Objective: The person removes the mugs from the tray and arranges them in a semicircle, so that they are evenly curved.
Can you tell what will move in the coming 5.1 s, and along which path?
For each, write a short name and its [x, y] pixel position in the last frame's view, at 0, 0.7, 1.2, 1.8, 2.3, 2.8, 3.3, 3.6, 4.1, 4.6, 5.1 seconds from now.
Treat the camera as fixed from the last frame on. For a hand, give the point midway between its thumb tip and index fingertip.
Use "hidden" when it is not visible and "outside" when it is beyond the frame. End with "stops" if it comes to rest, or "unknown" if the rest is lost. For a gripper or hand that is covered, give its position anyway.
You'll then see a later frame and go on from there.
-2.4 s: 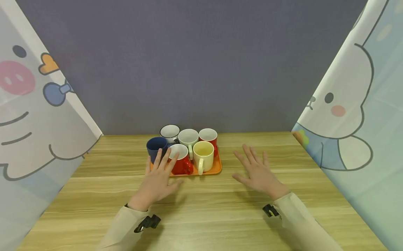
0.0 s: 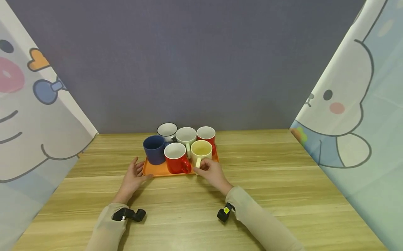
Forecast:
yellow mug: [201, 155] [203, 155] [203, 156] [204, 155] [213, 153] [228, 150] [240, 150] [246, 153] [245, 156] [241, 156] [241, 156]
right hand: [195, 172] [206, 169] [214, 164] [218, 162] [229, 159] [245, 157] [257, 159] [263, 161] [262, 165] [258, 165] [259, 166]

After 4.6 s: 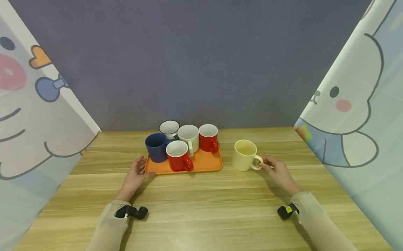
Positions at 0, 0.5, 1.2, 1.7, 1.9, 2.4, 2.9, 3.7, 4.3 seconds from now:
right hand: [262, 164] [262, 165] [262, 161] [256, 144] [249, 141] [225, 144] [202, 155] [185, 165] [185, 167]

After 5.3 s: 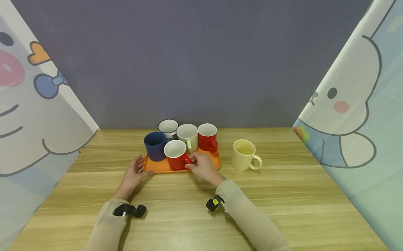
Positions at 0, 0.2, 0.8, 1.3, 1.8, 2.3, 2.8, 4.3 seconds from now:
red mug with white interior: [176, 155] [177, 154] [179, 148] [186, 143] [203, 133] [220, 125] [236, 120] [255, 135]
right hand: [185, 166] [186, 165] [192, 159] [200, 153] [216, 144] [234, 136] [250, 131] [266, 147]

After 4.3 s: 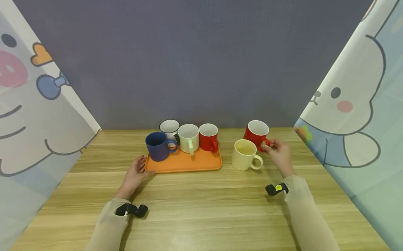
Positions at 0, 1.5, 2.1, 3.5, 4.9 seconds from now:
right hand: [268, 147] [263, 152] [263, 153] [244, 134] [213, 142]

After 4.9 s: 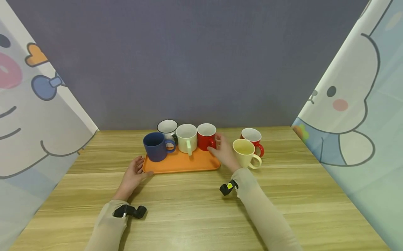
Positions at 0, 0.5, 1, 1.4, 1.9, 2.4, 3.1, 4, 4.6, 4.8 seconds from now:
red mug with white interior: [207, 137] [207, 137] [206, 137] [206, 138] [207, 138] [209, 132] [219, 121] [250, 112] [268, 113] [271, 116]
right hand: [211, 142] [211, 145] [211, 145] [210, 146] [210, 144] [213, 140] [225, 130] [257, 121] [275, 123] [279, 126]

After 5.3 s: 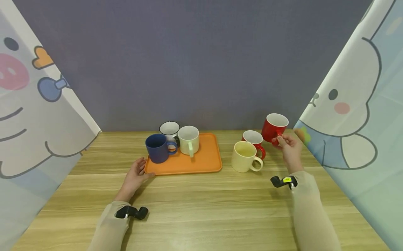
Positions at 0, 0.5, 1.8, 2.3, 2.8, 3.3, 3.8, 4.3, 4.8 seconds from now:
red mug with white interior: [275, 129] [270, 136] [268, 140] stops
right hand: [281, 137] [277, 145] [276, 150] [280, 148] [267, 138] [239, 139] [216, 144] [199, 154] [187, 154]

